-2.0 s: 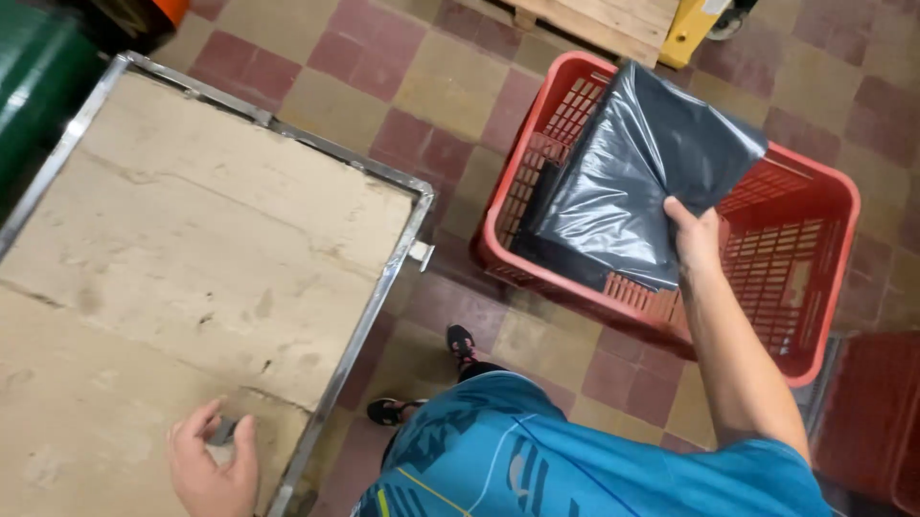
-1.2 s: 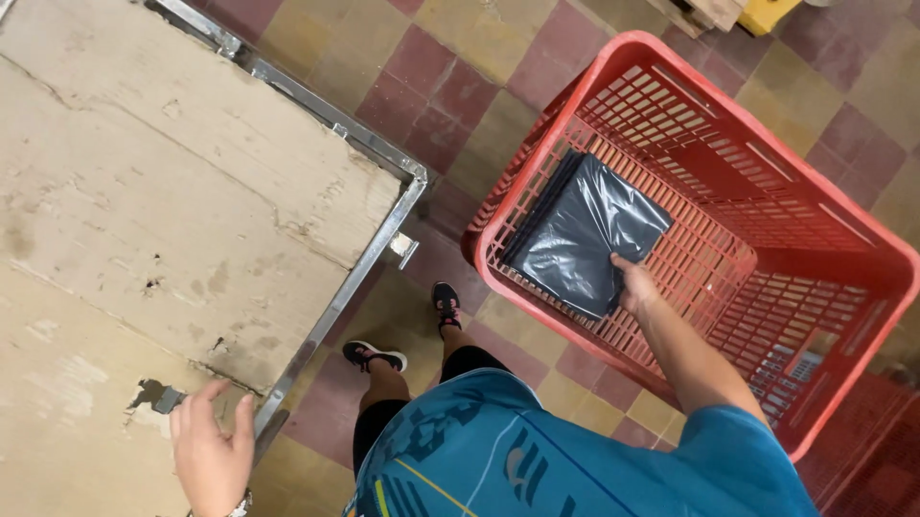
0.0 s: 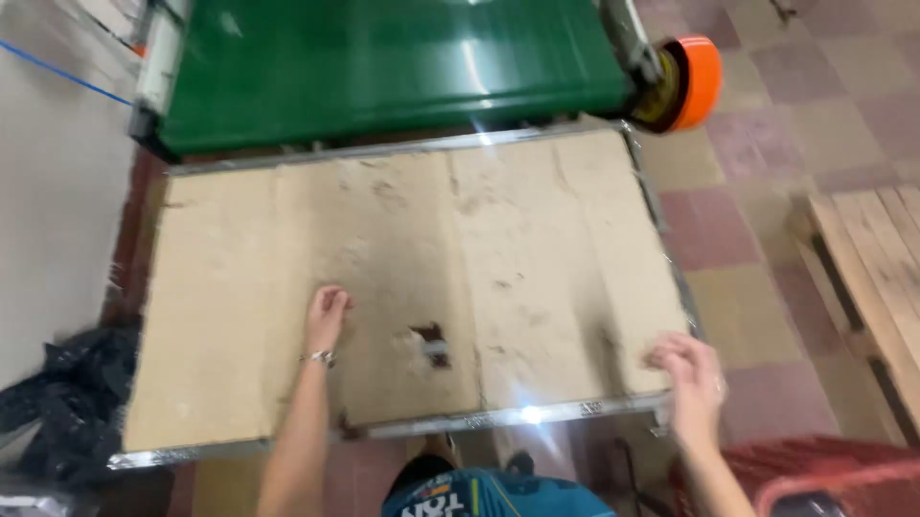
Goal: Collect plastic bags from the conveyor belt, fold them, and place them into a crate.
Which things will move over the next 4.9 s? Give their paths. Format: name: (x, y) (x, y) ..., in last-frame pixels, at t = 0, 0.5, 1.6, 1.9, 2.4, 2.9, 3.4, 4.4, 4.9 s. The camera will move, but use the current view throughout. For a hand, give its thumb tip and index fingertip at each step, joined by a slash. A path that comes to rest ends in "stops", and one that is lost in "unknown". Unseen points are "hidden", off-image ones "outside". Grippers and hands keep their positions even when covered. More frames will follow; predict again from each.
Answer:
black plastic bag: hidden outside (194, 266) (115, 475) (236, 290) (241, 284) (250, 271) (278, 273) (267, 328)
left hand: (343, 294)/(343, 293) (292, 178)/(301, 184) (203, 411)/(178, 386) outside (119, 292)/(103, 283) (191, 387)/(176, 400) (201, 399)/(189, 408) (295, 299)/(295, 277) (170, 303)/(200, 300)
right hand: (670, 356)/(676, 340) (474, 172)/(466, 174) (429, 454)/(435, 429) (329, 438)/(334, 421) (362, 289)/(370, 286) (369, 337)/(382, 334) (380, 338)/(389, 341) (338, 197)/(335, 176) (360, 347)/(345, 348)

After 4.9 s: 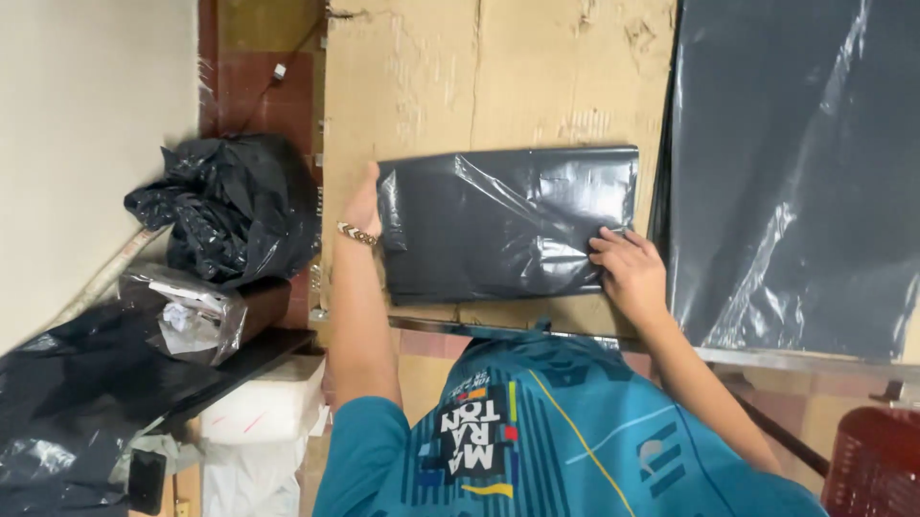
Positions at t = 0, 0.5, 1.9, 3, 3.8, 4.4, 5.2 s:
black plastic bag: (793, 172) (793, 172) (789, 176) (866, 168) (800, 128) (782, 121) (845, 166)
left hand: (366, 160)/(394, 160) (435, 302)/(431, 297) (687, 354)/(712, 299) (658, 335)/(684, 313) outside (700, 8)/(674, 2) (690, 62)/(737, 84)
right hand: (607, 261)/(593, 261) (511, 299)/(501, 276) (865, 242)/(917, 249) outside outside outside outside

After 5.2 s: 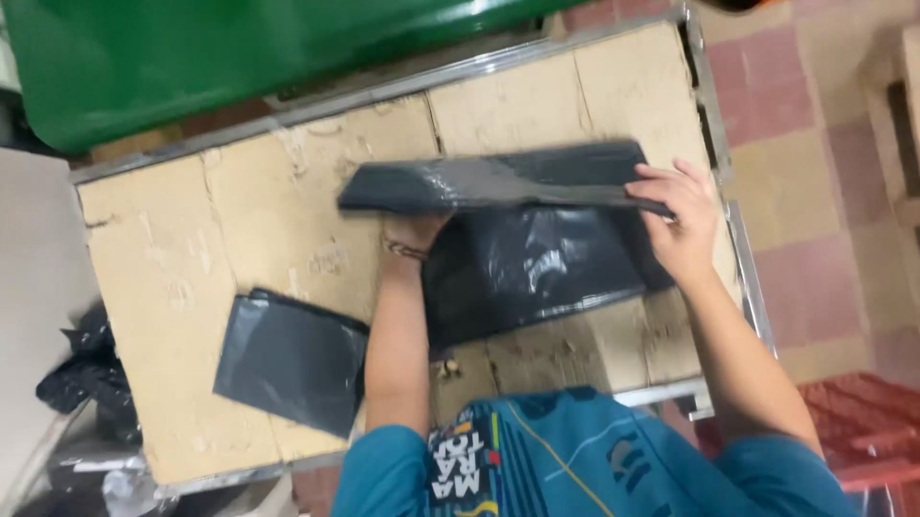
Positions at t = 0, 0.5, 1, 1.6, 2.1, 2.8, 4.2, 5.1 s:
black plastic bag: (292, 360) (292, 360) (292, 360) (292, 360) (292, 360) (326, 344) (390, 476) outside
black plastic bag: (525, 237) (531, 243) (552, 248) (613, 258) (620, 258) (296, 371) outside outside
left hand: (378, 181)/(429, 184) (417, 249)/(392, 223) (505, 352)/(494, 349) (540, 237)/(526, 242) (564, 228)/(543, 212) (229, 363)/(212, 366) outside (582, 496)/(587, 483)
right hand: (628, 200)/(623, 195) (661, 270)/(646, 265) (531, 346)/(518, 328) (638, 322)/(636, 327) (630, 317)/(631, 316) (353, 392)/(360, 380) outside/(479, 490) outside

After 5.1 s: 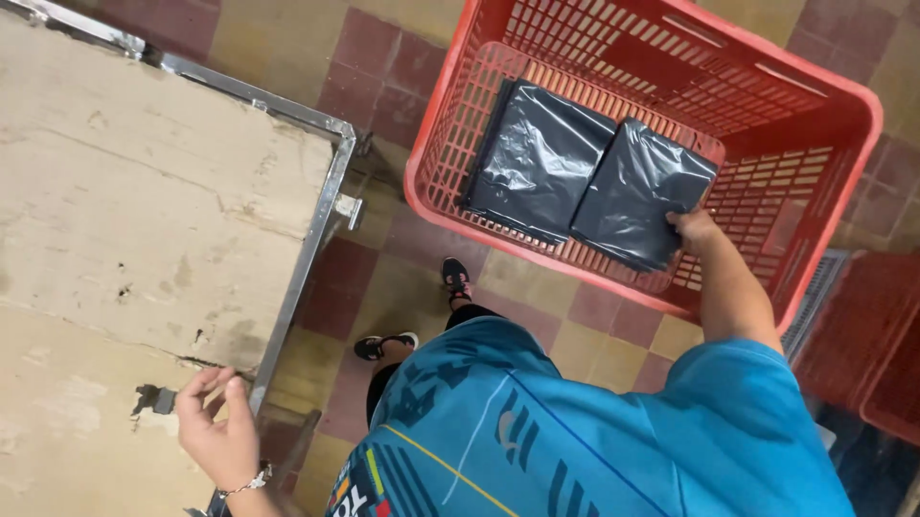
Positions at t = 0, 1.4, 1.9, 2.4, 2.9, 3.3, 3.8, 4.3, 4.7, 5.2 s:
black plastic bag: hidden hidden hidden hidden outside (59, 170) stops
left hand: (230, 383)/(215, 372) outside/(53, 516) outside outside outside outside outside outside outside outside
right hand: (663, 212)/(669, 203) (83, 357)/(80, 340) outside outside (158, 274)/(154, 263) (109, 479)/(28, 474) outside (55, 428)/(54, 390) (115, 441)/(79, 414) outside

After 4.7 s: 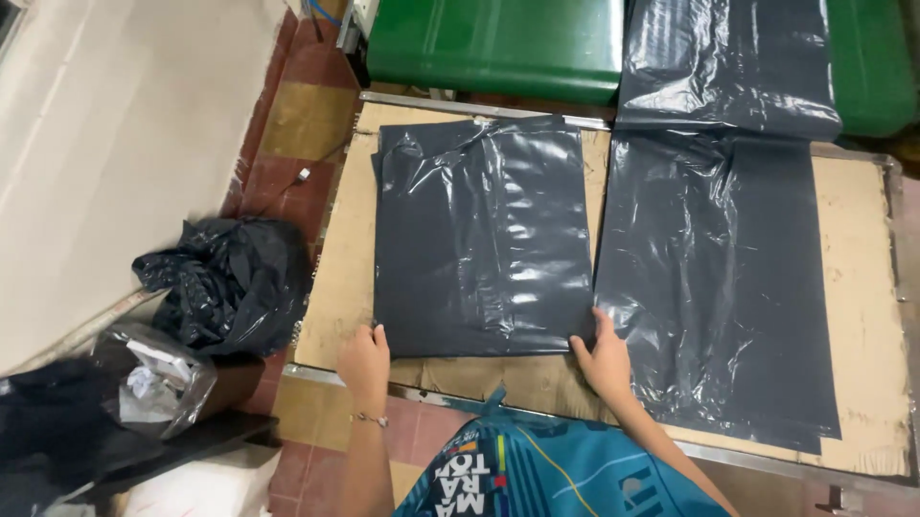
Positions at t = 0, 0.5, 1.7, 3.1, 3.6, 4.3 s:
black plastic bag: (483, 237) (471, 232) (475, 298) (517, 319) (479, 317) (479, 317)
black plastic bag: (719, 223) (719, 223) (719, 223) (719, 223) (681, 264) (670, 259)
left hand: (383, 325)/(373, 338) (484, 239)/(465, 207) (412, 266)/(391, 237) (443, 295)/(432, 291) (639, 396)/(642, 345) (654, 432)/(674, 362)
right hand: (574, 338)/(595, 309) (536, 165)/(545, 123) (530, 290)/(527, 264) (565, 364)/(563, 372) (775, 374)/(842, 381) (781, 363)/(815, 369)

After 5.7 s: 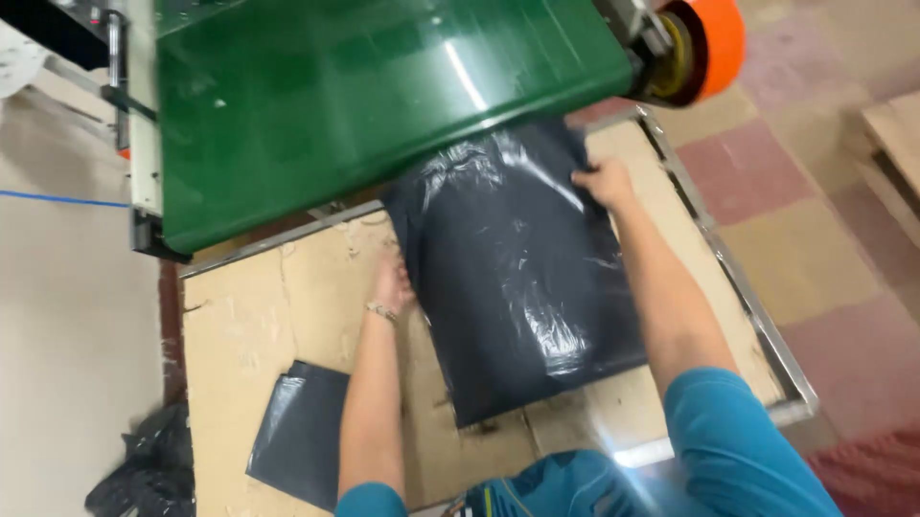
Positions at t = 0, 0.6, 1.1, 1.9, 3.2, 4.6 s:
black plastic bag: (302, 434) (302, 434) (302, 434) (302, 434) (302, 434) (308, 456)
black plastic bag: (517, 266) (515, 266) (522, 249) (548, 309) (631, 346) (330, 434)
left hand: (389, 238)/(411, 244) (473, 261)/(456, 248) (465, 257)/(496, 251) (493, 386)/(477, 371) (572, 329)/(567, 326) (301, 397)/(276, 390)
right hand: (574, 174)/(588, 173) (552, 177)/(575, 159) (578, 165)/(582, 134) (638, 348)/(626, 326) (631, 374)/(639, 368) outside/(319, 511)

